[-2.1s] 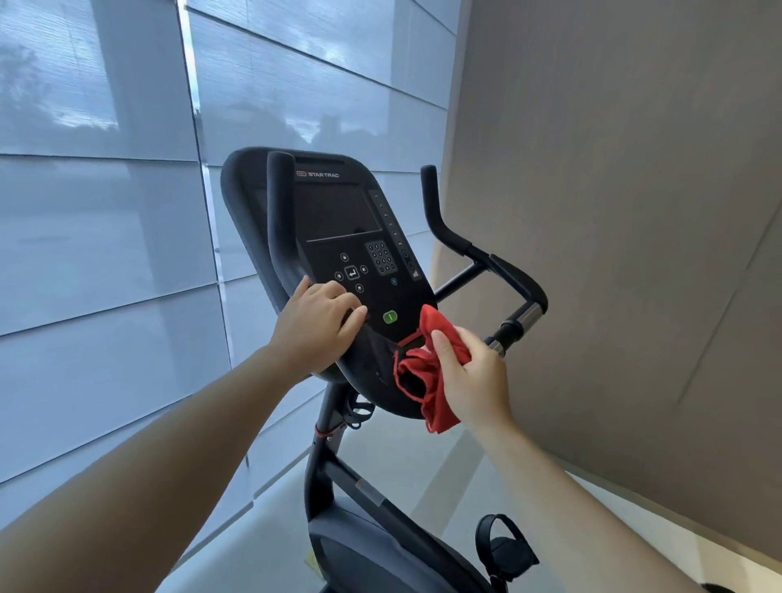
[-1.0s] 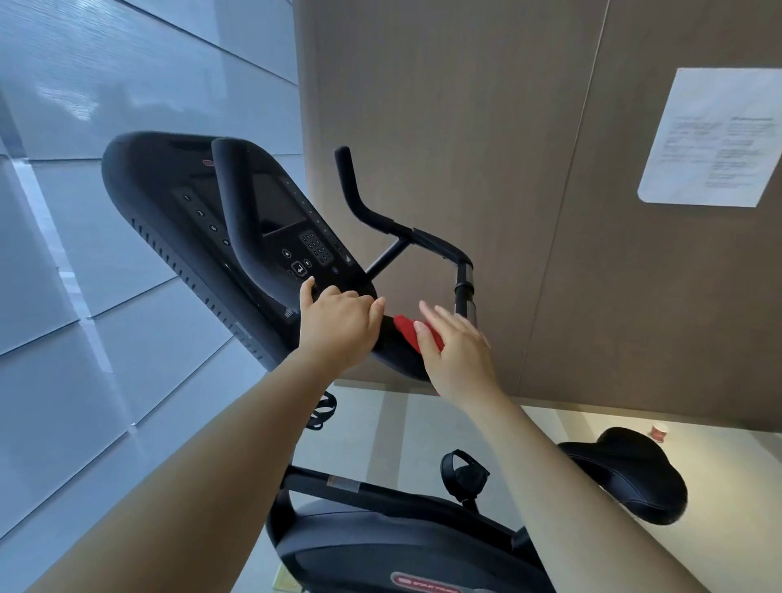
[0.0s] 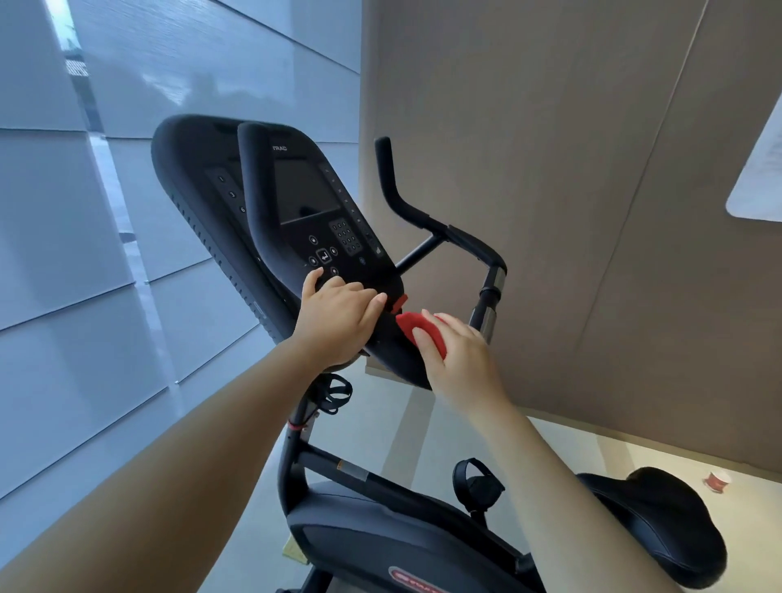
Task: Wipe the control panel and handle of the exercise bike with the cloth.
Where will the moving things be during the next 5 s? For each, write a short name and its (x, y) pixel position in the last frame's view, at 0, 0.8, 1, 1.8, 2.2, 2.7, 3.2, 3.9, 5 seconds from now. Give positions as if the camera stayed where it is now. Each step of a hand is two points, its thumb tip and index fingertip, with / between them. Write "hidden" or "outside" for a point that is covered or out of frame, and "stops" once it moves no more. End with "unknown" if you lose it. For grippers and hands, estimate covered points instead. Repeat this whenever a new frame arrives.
red cloth: (422, 333) (465, 335) (445, 321) (477, 321) (378, 294) (362, 332) (369, 325) (383, 340) (375, 350)
left hand: (375, 290)/(367, 320) (372, 290)/(366, 311) (388, 268)/(388, 296) (390, 277)/(392, 298) (338, 250)/(340, 260) (338, 264)/(342, 285) (336, 267)/(336, 286) stops
right hand: (416, 329)/(420, 309) (463, 336)/(451, 328) (446, 318)/(441, 339) (493, 304)/(469, 318) (381, 289)/(370, 293) (341, 304)/(388, 311) (355, 324)/(388, 317) (394, 306)/(393, 326) (354, 307)/(365, 294)

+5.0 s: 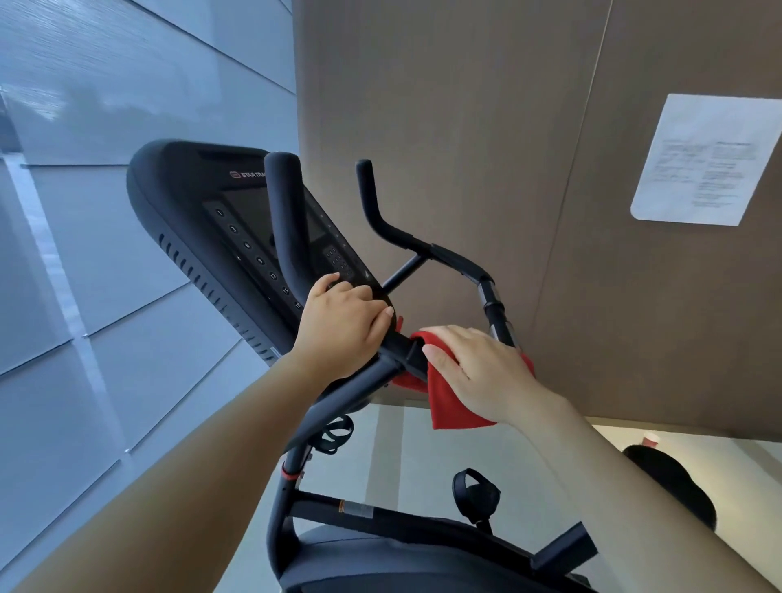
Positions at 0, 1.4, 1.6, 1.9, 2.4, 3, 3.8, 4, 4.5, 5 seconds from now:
red cloth: (448, 385) (494, 302) (469, 315) (475, 364) (461, 375) (483, 382) (492, 394) (490, 381) (393, 339) (389, 338)
left hand: (385, 302)/(379, 323) (382, 303)/(373, 331) (385, 303)/(374, 329) (389, 304)/(377, 325) (395, 308)/(375, 328) (390, 303)/(372, 330) (394, 306)/(375, 331) (388, 302)/(377, 311) (331, 268)/(320, 278) (328, 269)/(318, 279)
right hand: (428, 343)/(417, 326) (503, 236)/(498, 278) (497, 271)/(471, 292) (507, 322)/(477, 348) (455, 374)/(460, 342) (478, 366)/(473, 344) (501, 364)/(486, 359) (510, 328)/(486, 337) (386, 337)/(404, 325) (374, 328)/(403, 324)

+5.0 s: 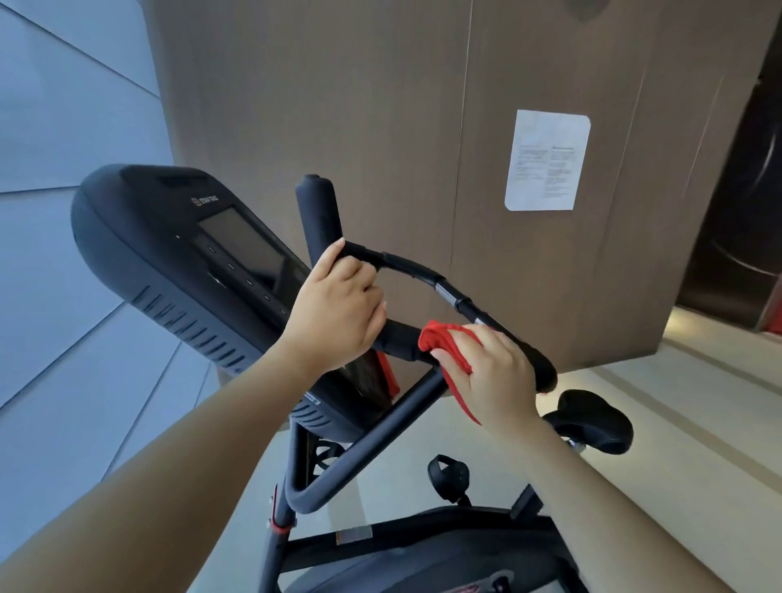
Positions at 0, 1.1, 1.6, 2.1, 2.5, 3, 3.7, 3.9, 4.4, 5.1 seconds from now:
red cloth: (447, 350) (509, 369) (537, 379) (539, 374) (531, 378) (536, 378) (526, 382) (536, 381) (524, 342) (431, 284)
left hand: (380, 295)/(356, 306) (453, 319)/(422, 341) (458, 319)/(416, 341) (459, 318)/(416, 346) (460, 316)/(418, 345) (448, 323)/(416, 354) (448, 323)/(418, 356) (459, 317)/(420, 349) (446, 333)/(417, 336) (318, 289)/(334, 254)
right hand: (438, 343)/(449, 334) (514, 363)/(504, 346) (545, 359)/(528, 347) (539, 355)/(533, 318) (528, 349)/(522, 342) (544, 334)/(530, 327) (560, 344)/(546, 342) (568, 341)/(543, 340) (520, 325)/(511, 303) (426, 243)/(424, 238)

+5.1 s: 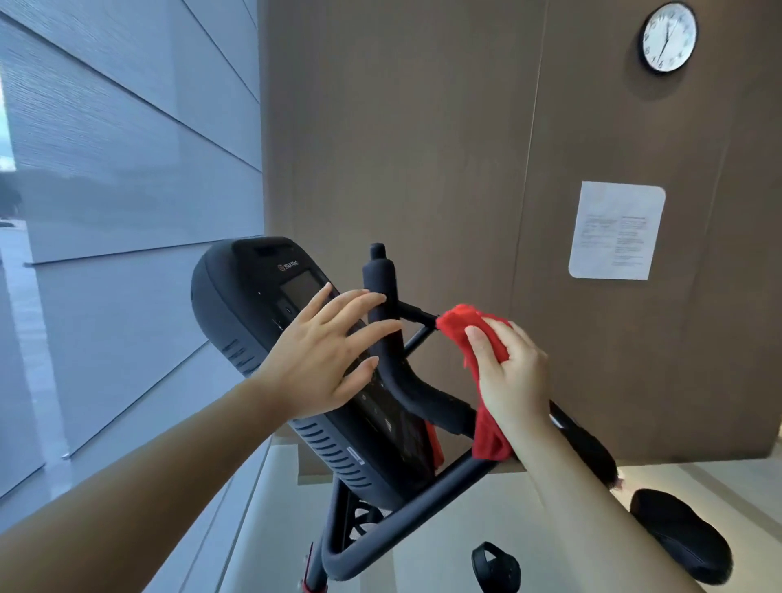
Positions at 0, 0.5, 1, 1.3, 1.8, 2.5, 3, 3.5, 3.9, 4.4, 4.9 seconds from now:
red cloth: (478, 361) (398, 371) (400, 383) (393, 373) (411, 387) (462, 400) (440, 403) (454, 414) (438, 407) (446, 409) (449, 400)
left hand: (373, 357)/(390, 326) (311, 366)/(311, 358) (314, 374)/(308, 362) (317, 370)/(307, 363) (318, 369)/(310, 362) (320, 365)/(313, 359) (323, 358)/(317, 356) stops
right hand: (474, 323)/(473, 316) (390, 378)/(418, 343) (401, 381)/(417, 356) (394, 359)/(414, 348) (417, 370)/(426, 362) (453, 379)/(457, 354) (440, 411)/(435, 386) (444, 423)/(445, 384) (430, 408)/(433, 377) (446, 403)/(444, 370) (435, 395)/(478, 348)

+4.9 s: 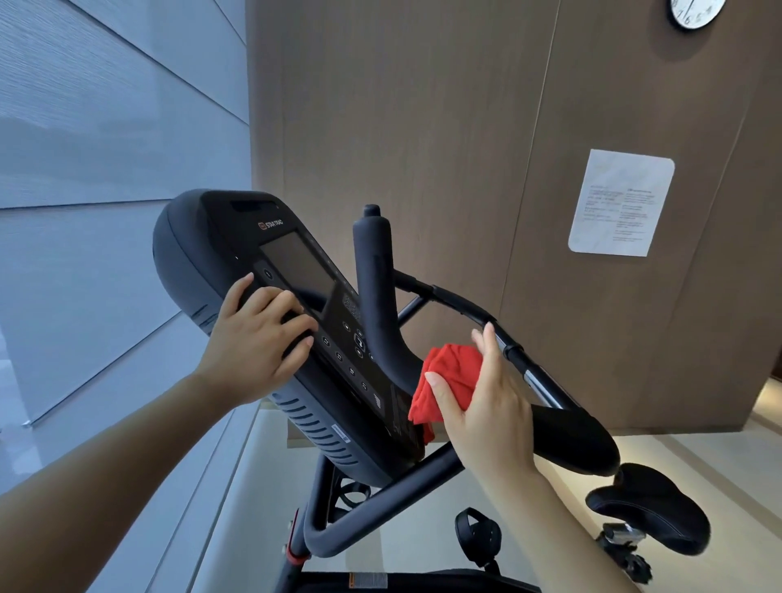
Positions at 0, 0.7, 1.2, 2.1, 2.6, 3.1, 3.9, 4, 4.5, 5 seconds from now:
red cloth: (446, 379) (457, 392) (384, 254) (367, 309) (381, 346) (458, 406) (451, 394) (439, 387) (429, 257) (363, 242)
left hand: (307, 332)/(302, 330) (307, 334)/(302, 332) (304, 345)/(300, 341) (304, 350)/(301, 343) (303, 347)/(299, 341) (305, 344)/(300, 336) (311, 341)/(304, 330) (311, 340)/(305, 330) (298, 316)/(291, 306) (281, 257)/(282, 248)
right hand: (430, 373)/(480, 322) (444, 379)/(466, 362) (383, 217)/(404, 203) (355, 308)/(393, 267) (362, 340)/(400, 307) (441, 407)/(467, 375) (442, 375)/(444, 354) (426, 367)/(432, 339) (435, 225)/(440, 234) (352, 235)/(381, 208)

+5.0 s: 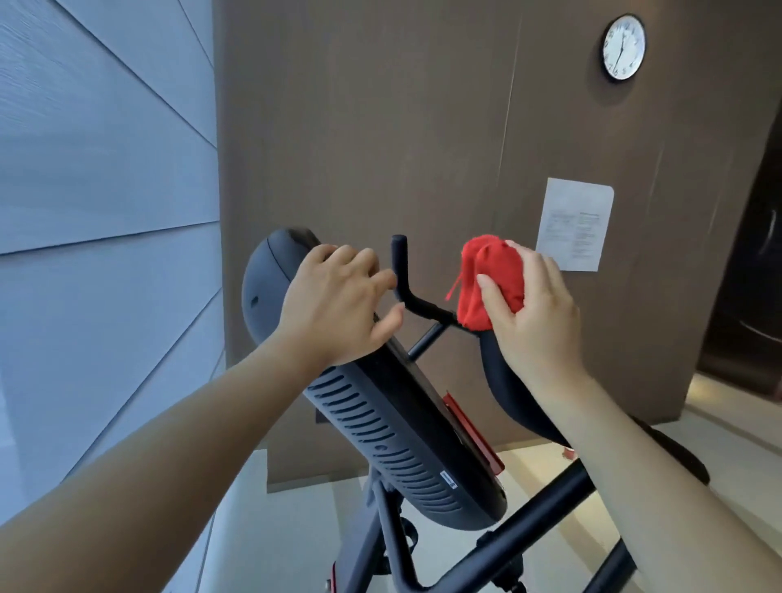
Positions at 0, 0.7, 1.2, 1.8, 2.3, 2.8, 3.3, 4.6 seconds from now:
red cloth: (489, 281) (509, 348) (473, 279) (474, 332) (481, 325) (485, 341) (495, 371) (555, 432)
right hand: (482, 275)/(503, 247) (503, 335)/(518, 334) (459, 305)/(466, 276) (437, 351)/(473, 292) (468, 321)/(510, 271) (470, 328)/(527, 290) (471, 362)/(527, 324) (529, 437)/(564, 381)

